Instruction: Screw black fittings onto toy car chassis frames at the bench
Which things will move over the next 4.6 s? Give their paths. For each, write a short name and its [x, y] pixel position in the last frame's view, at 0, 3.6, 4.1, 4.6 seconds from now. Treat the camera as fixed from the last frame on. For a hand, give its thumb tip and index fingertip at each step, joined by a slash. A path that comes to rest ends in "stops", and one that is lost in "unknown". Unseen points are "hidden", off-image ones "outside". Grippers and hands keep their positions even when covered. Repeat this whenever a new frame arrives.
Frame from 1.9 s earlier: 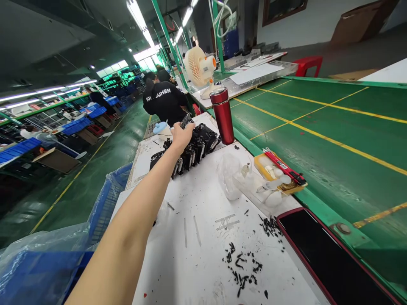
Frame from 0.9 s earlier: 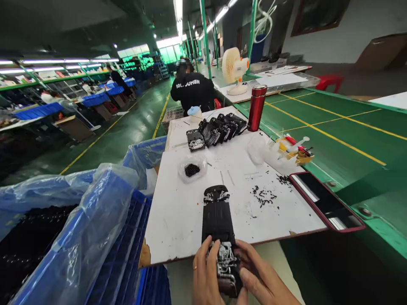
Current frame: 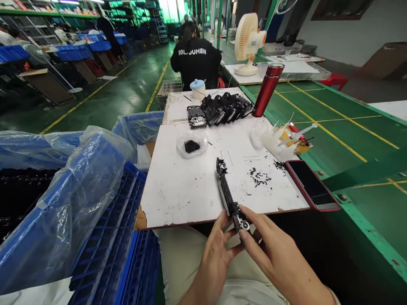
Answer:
black toy car chassis: [228, 197] hidden hidden [219, 208]
right hand: [244, 230]/[237, 206] [232, 114]/[233, 112] [234, 114]/[234, 114] [297, 147]/[297, 143]

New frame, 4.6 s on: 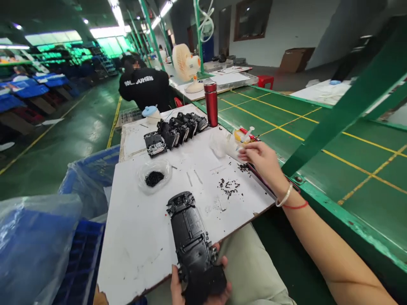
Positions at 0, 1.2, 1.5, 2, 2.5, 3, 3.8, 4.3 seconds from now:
black toy car chassis: [192, 244] [191, 247] [190, 250] [189, 227] [191, 224] [189, 223] stops
clear syringe with blue tip: [245, 138] [239, 135] [246, 130] [239, 194] [218, 304] [210, 287] [209, 275] [212, 275]
left hand: [183, 261]/[206, 247] [181, 267]/[202, 247] [179, 267]/[203, 247] [179, 243]/[207, 229] [179, 240]/[209, 227] [181, 240]/[214, 227] [181, 238]/[215, 226] [181, 238]/[212, 225]
right hand: [244, 152]/[242, 148] [234, 141]/[237, 138] [239, 137]/[239, 133] [235, 198]/[225, 190] outside outside outside outside

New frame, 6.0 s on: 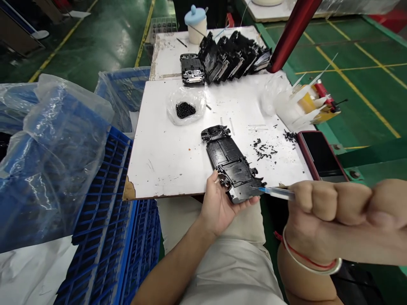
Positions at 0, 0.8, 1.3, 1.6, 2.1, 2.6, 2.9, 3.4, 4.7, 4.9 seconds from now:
black toy car chassis: [231, 164] [232, 158] [231, 158] [231, 158] [230, 158] [230, 158] [230, 158] [233, 163] [223, 161] [222, 157]
clear syringe with blue tip: [321, 202] [288, 192] [287, 191] [286, 191] [288, 191] [286, 189] [284, 190] [329, 194] [331, 89] [332, 88]
left hand: [219, 169]/[242, 171] [225, 169]/[246, 169] [225, 169]/[246, 169] [225, 169]/[246, 169] [225, 170]/[243, 168] [225, 169]/[243, 167] [224, 169]/[246, 168] [222, 166]/[243, 166] [228, 193]/[200, 172] [224, 190]/[200, 168]
right hand: outside/[371, 222] [345, 191]/[302, 202] [337, 186]/[299, 198] [336, 184]/[301, 198] [339, 181]/[306, 197] [333, 178]/[302, 195] [336, 176]/[293, 204] outside/[400, 206] [327, 91]/[351, 79] [317, 117]/[319, 112]

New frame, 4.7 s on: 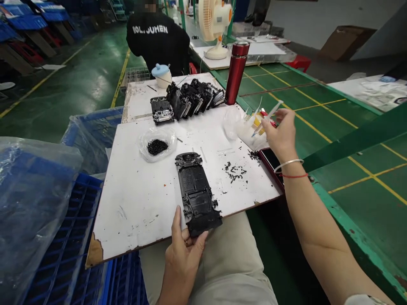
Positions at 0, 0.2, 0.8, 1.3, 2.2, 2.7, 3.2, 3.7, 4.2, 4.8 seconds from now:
black toy car chassis: [196, 192] [195, 188] [194, 185] [195, 186] [198, 186] [202, 185] [202, 185] [202, 186] [201, 186] [199, 184]
small black fitting: hidden hidden [234, 176] [222, 213] [212, 212] [219, 200] [219, 198] stops
left hand: [204, 228]/[176, 209] [200, 225]/[175, 205] [198, 223]/[176, 202] [196, 233]/[198, 227] [200, 216]/[204, 215] [211, 199]/[214, 199] [215, 195]/[215, 197] [214, 196]/[217, 197] [213, 199]/[218, 199] [212, 195]/[219, 196]
right hand: [263, 122]/[275, 113] [261, 143]/[261, 139] [235, 175]/[236, 177] [228, 213]/[224, 210] [215, 217]/[216, 209] [222, 210]/[221, 208] [222, 209]/[221, 206] [223, 210]/[222, 207] [223, 210]/[220, 206] [222, 207]/[219, 204]

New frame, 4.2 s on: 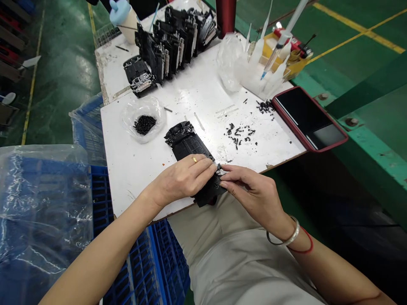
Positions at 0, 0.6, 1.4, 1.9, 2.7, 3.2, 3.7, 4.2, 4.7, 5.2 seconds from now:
black toy car chassis: [194, 160] [192, 159] [191, 158] [191, 160] [192, 174] [186, 187] [173, 196] [168, 193] [152, 191] [151, 189]
small black fitting: [219, 170] [217, 168] [216, 168] [217, 169] [218, 180] hidden hidden hidden hidden hidden
small black fitting: hidden hidden hidden hidden hidden hidden hidden [122, 123] [135, 179] [138, 193]
left hand: [211, 172]/[218, 172] [209, 168]/[218, 168] [208, 168]/[218, 167] [209, 168]/[217, 165] [204, 218]/[189, 193] [182, 228]/[182, 204] [161, 233]/[168, 211] [147, 221]/[158, 200] [137, 203]/[145, 186] [144, 202]/[146, 185]
right hand: [224, 182]/[221, 179] [223, 179]/[219, 177] [223, 178]/[219, 177] [222, 180]/[219, 177] [225, 193]/[226, 191] [157, 137]/[160, 138] [140, 127]/[140, 129] [118, 120]/[120, 120] [134, 178]/[141, 179] [141, 192]/[141, 193]

